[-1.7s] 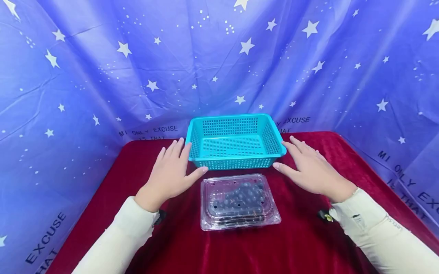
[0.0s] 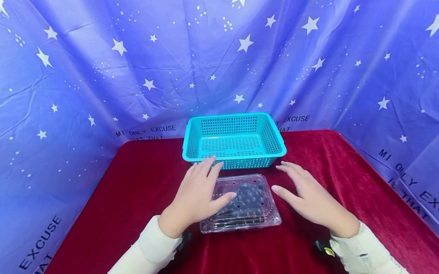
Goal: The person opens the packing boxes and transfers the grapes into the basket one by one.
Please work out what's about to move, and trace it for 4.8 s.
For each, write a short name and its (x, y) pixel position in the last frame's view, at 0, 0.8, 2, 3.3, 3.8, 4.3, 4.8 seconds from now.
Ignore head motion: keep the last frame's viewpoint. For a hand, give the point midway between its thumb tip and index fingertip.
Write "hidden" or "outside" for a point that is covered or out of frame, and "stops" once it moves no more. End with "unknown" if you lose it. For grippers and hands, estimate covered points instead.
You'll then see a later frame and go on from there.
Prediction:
left hand: (234, 178) (247, 196) (253, 212) (255, 212) (263, 216) (268, 219) (268, 221)
right hand: (282, 178) (283, 187) (284, 210) (283, 219) (284, 221) stops

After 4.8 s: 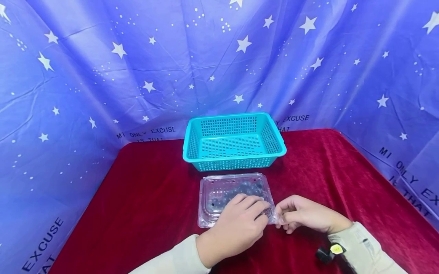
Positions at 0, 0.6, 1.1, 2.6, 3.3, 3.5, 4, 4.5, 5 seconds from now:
left hand: (269, 221) (276, 219) (277, 220) (280, 215) (270, 218) (267, 219) (263, 219) (257, 220) (250, 220)

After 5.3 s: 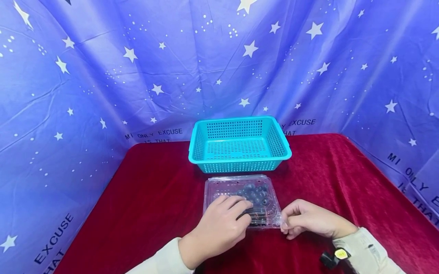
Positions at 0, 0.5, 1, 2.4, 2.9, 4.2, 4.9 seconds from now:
left hand: (251, 221) (246, 221) (241, 220) (225, 218) (222, 219) (221, 218) (216, 214)

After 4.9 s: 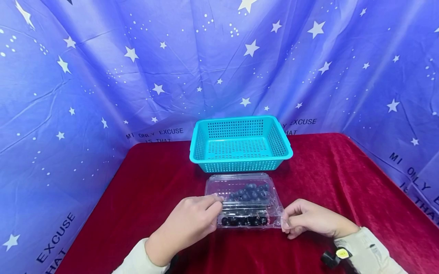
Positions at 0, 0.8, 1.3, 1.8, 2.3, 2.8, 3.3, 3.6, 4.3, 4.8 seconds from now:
left hand: (217, 213) (217, 204) (219, 195) (223, 188) (225, 182) (222, 178) (223, 170) stops

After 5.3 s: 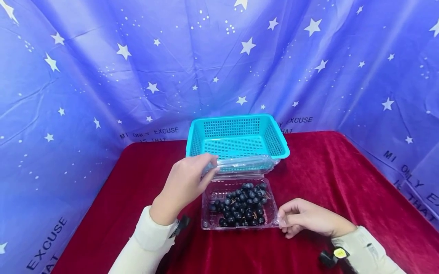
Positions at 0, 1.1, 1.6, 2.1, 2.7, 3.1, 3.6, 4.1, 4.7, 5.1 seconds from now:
right hand: (290, 225) (271, 200) (261, 211) (263, 216) (262, 218) (264, 219) (264, 218) (262, 213) (261, 207) (264, 207)

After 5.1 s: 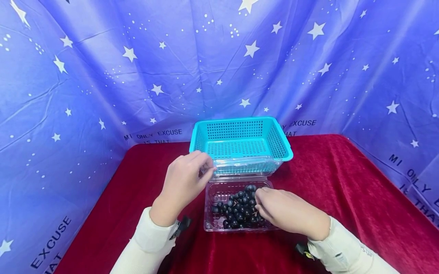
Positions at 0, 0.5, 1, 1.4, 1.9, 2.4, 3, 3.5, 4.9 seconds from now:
bunch of dark grapes: (244, 207) (244, 208) (244, 208) (244, 207) (243, 206) (244, 206) (245, 204) (246, 203) (250, 198)
right hand: (267, 209) (270, 214) (269, 210) (266, 207) (264, 203) (266, 200) (266, 195) (269, 192) (281, 182)

